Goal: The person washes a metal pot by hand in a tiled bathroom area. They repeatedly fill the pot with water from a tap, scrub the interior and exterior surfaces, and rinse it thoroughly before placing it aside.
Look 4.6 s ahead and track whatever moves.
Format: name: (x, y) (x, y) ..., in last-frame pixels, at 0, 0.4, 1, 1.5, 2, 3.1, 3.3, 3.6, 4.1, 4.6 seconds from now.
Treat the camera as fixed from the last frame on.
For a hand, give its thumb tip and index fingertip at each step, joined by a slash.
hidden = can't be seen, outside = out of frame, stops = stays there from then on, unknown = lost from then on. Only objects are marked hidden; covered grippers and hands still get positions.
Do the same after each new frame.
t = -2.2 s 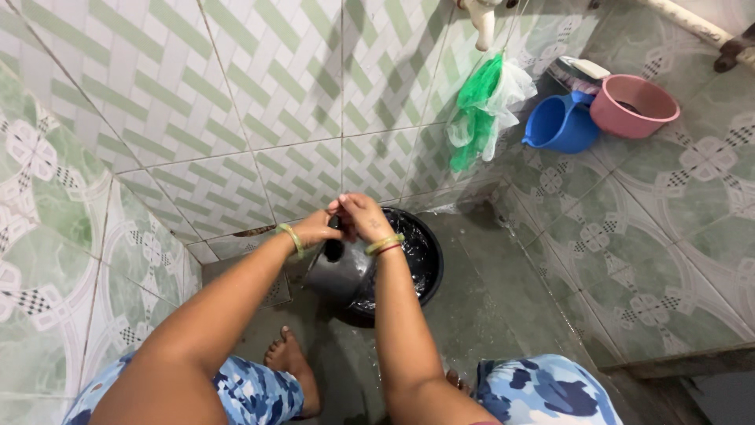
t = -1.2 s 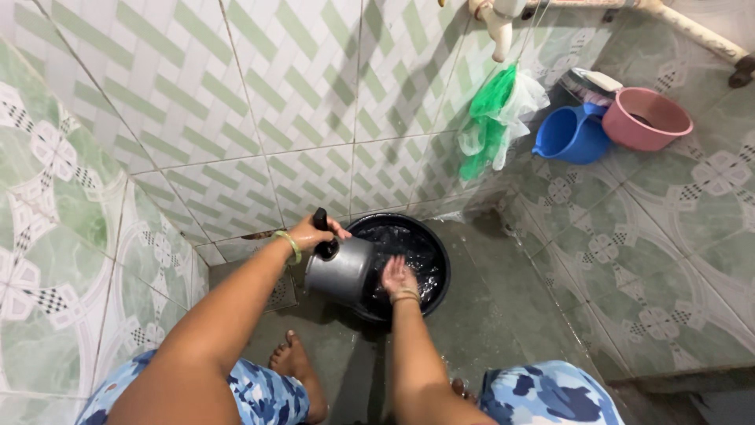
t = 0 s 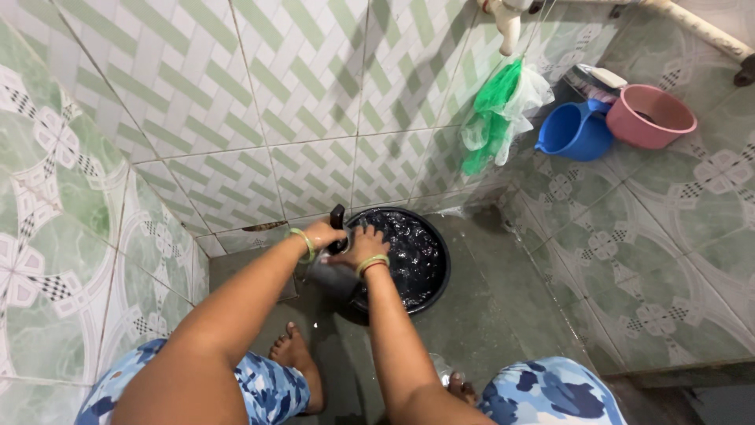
left hand: (345, 234)/(340, 231) (345, 240)/(349, 222) (344, 240)/(350, 224) (344, 240)/(349, 223) (343, 240)/(351, 224) (342, 237)/(343, 229) (342, 239)/(348, 228) (341, 243)/(357, 230) (342, 243)/(355, 231) (346, 244)/(350, 234)
right hand: (325, 268)/(359, 227) (339, 267)/(357, 233) (353, 244)/(362, 236) (346, 259)/(359, 236) (342, 264)/(361, 236) (352, 192)/(340, 198) (363, 199)/(355, 198) (404, 245)/(398, 247) (391, 215)/(382, 216) (322, 207)/(322, 201)

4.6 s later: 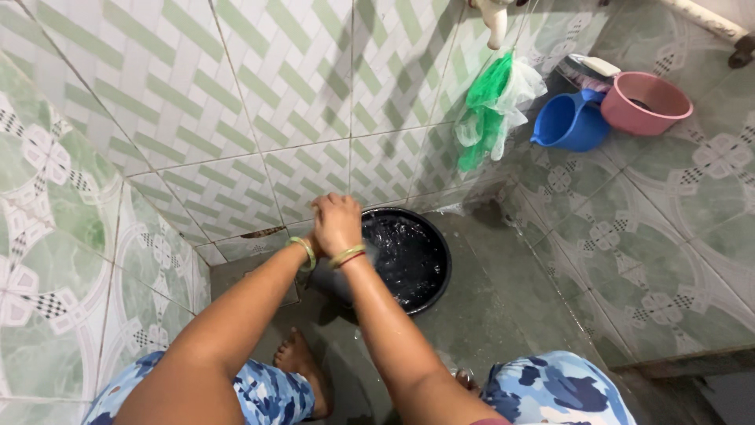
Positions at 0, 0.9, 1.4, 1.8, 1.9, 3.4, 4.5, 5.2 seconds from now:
metal pot with black handle: (336, 269) (347, 261) (350, 260) (350, 260) (350, 260) (345, 263) (333, 263) (330, 260)
left hand: (344, 242)/(348, 232) (344, 241)/(348, 232) (344, 243)/(348, 234) (345, 243)/(342, 212) (345, 242)/(344, 218) (342, 247)/(347, 242) (335, 236)/(342, 222) (333, 234)/(336, 219)
right hand: (318, 205)/(318, 199) (330, 219)/(327, 215) (330, 219)/(325, 219) (343, 206)/(331, 223) (341, 208)/(330, 222) (412, 212)/(402, 211) (338, 206)/(336, 203) (309, 259)/(356, 222)

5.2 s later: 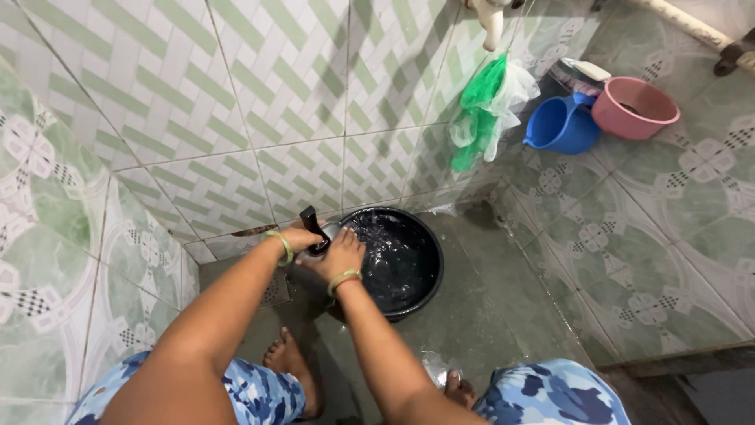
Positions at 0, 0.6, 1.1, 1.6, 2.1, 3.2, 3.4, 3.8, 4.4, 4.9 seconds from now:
left hand: (323, 239)/(327, 224) (321, 244)/(323, 226) (321, 244)/(323, 226) (321, 244)/(324, 226) (321, 243)/(325, 226) (319, 244)/(334, 233) (321, 243)/(327, 236) (333, 225)/(334, 221) (323, 238)/(335, 228) (322, 238)/(335, 231)
right hand: (300, 265)/(346, 227) (327, 261)/(340, 231) (329, 249)/(342, 231) (382, 236)/(373, 237) (392, 238)/(376, 234) (393, 245)/(386, 241) (355, 208)/(344, 209) (353, 195)/(342, 193) (397, 274)/(393, 273) (355, 194)/(346, 194)

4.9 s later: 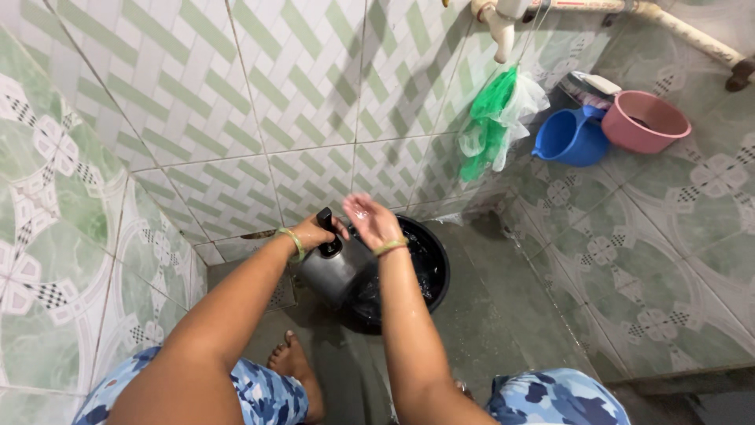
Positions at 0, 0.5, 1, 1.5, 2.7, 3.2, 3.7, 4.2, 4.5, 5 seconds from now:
right hand: (367, 198)/(357, 198) (318, 203)/(313, 195) (322, 208)/(320, 194) (324, 211)/(328, 193) (328, 215)/(341, 193) (392, 213)/(391, 204) (412, 274)/(406, 268) (342, 187)/(330, 197) (340, 218)/(338, 216) (311, 258)/(347, 232)

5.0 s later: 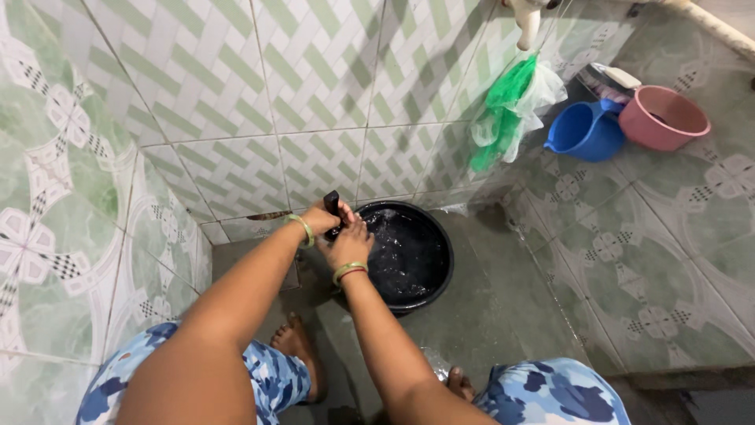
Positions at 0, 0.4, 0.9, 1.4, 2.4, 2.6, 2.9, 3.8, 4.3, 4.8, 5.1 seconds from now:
metal pot with black handle: (329, 260) (330, 261) (337, 256) (346, 254) (350, 247) (345, 245) (367, 229) (392, 210) (282, 203) (270, 217) (276, 221)
left hand: (339, 224)/(350, 218) (337, 225)/(349, 221) (336, 225)/(350, 221) (335, 226)/(350, 222) (346, 223)/(342, 216) (348, 216)/(339, 222) (334, 188)/(339, 195) (321, 164)/(335, 172) (240, 171)/(248, 185) (245, 189)/(249, 199) (255, 197)/(254, 203)
right hand: (315, 242)/(353, 217) (327, 249)/(354, 217) (346, 242)/(352, 224) (386, 230)/(383, 230) (363, 193)/(353, 196) (386, 211)/(379, 213) (416, 231)/(399, 234) (453, 207)/(443, 202) (367, 233)/(378, 211) (358, 243)/(357, 230) (338, 267)/(330, 250)

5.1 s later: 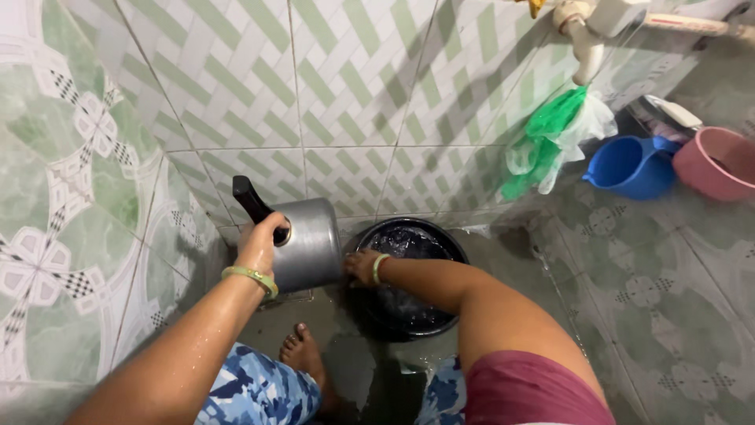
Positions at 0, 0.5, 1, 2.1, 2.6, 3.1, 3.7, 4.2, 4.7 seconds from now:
metal pot with black handle: (301, 244) (303, 248) (309, 263) (318, 276) (321, 276) (314, 273) (316, 270) (313, 263) (310, 263)
black plastic basin: (408, 277) (411, 277) (434, 274) (493, 290) (515, 318) (444, 291) (416, 293) stops
left hand: (282, 219)/(280, 224) (289, 224)/(283, 229) (299, 235)/(294, 241) (319, 245)/(308, 251) (323, 245)/(312, 254) (314, 243)/(304, 252) (314, 237)/(305, 250) (311, 231)/(301, 240) (311, 231)/(302, 239)
right hand: (352, 289)/(345, 269) (372, 307)/(348, 288) (407, 287)/(388, 260) (486, 275)/(505, 254) (497, 268)/(509, 260) (495, 283)/(497, 272) (458, 153)/(474, 111) unknown

